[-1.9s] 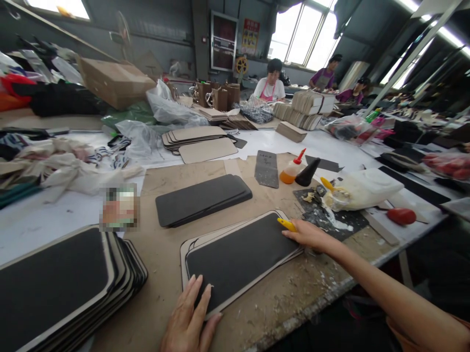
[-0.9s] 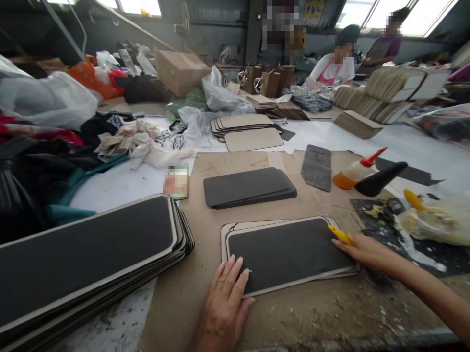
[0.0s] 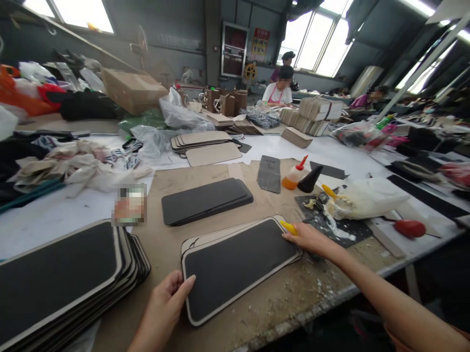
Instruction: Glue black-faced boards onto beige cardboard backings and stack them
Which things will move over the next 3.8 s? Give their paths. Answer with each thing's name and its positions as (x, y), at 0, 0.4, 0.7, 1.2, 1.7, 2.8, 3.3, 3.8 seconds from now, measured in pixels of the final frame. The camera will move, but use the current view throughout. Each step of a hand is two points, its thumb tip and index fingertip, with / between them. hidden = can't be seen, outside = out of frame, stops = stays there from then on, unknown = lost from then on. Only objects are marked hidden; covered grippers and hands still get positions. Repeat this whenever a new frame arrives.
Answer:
yellow-handled glue brush: (292, 230) (285, 234) (284, 234) (288, 233) (289, 236) (290, 236) (228, 225) (98, 201)
black-faced board with beige border: (239, 264) (231, 273) (236, 268) (231, 274) (237, 269) (238, 267) (209, 253) outside
left hand: (198, 276)/(187, 291) (182, 284)/(173, 301) (180, 281)/(171, 299) (182, 284)/(173, 302) (179, 280)/(170, 300) (178, 284)/(169, 302) (158, 296)/(147, 319) unknown
right hand: (283, 233)/(288, 235) (276, 242)/(283, 243) (275, 243)/(285, 244) (277, 243)/(286, 246) (276, 246)/(286, 248) (273, 247)/(286, 250) unknown

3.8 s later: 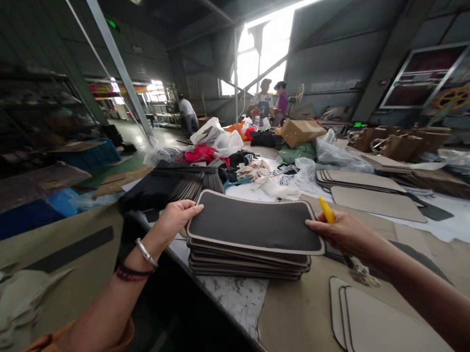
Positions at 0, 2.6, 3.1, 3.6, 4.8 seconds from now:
yellow-handled glue brush: (330, 215) hidden hidden hidden outside
black-faced board with beige border: (253, 224) hidden hidden (283, 235) (283, 235)

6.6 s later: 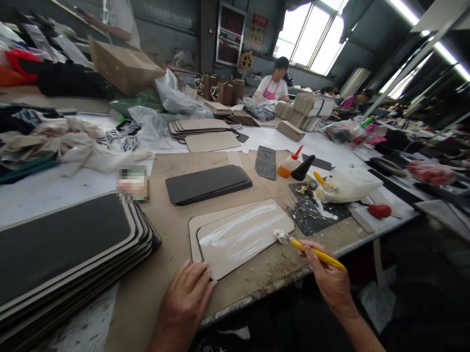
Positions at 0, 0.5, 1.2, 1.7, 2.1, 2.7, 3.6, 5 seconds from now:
yellow-handled glue brush: (309, 250) (301, 220) (262, 224) (223, 278) (233, 299) (247, 266) (296, 235) (264, 248)
left hand: (212, 282)/(213, 272) (209, 287)/(211, 272) (206, 282)/(211, 270) (205, 282)/(211, 273) (206, 283)/(212, 273) (208, 285)/(211, 273) (207, 289)/(210, 276) (197, 289)/(203, 273)
right hand: (306, 249)/(302, 244) (298, 221)/(294, 218) (259, 227)/(253, 221) (222, 284)/(211, 283) (237, 309)/(224, 305) (247, 272)/(236, 266) (293, 240)/(287, 231) (263, 252)/(255, 244)

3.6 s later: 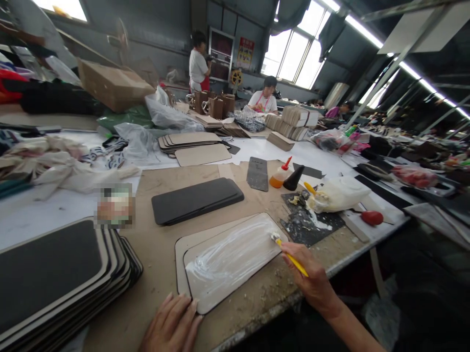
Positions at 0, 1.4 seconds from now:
yellow-handled glue brush: (289, 254) (254, 273)
left hand: (192, 327)/(196, 310) (179, 330)/(187, 308)
right hand: (286, 259)/(279, 250) (253, 278)/(244, 269)

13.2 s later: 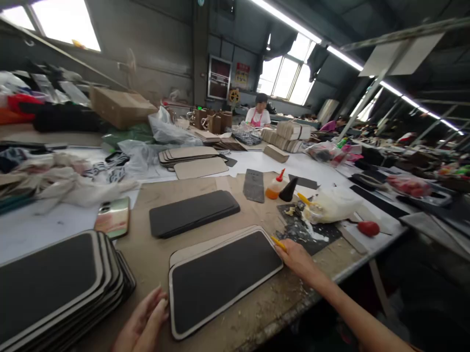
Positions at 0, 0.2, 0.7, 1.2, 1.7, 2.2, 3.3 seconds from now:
yellow-handled glue brush: (282, 245) (282, 243) (273, 242) stops
beige cardboard backing: (224, 278) (230, 273) (216, 294) (214, 296) (222, 289) (219, 292) (223, 289)
black rounded board: (224, 277) (230, 272) (216, 292) (214, 295) (222, 288) (219, 290) (223, 288)
right hand: (278, 245)/(278, 251) (276, 246)/(276, 251) (263, 250)/(268, 255) (262, 254)/(269, 259) stops

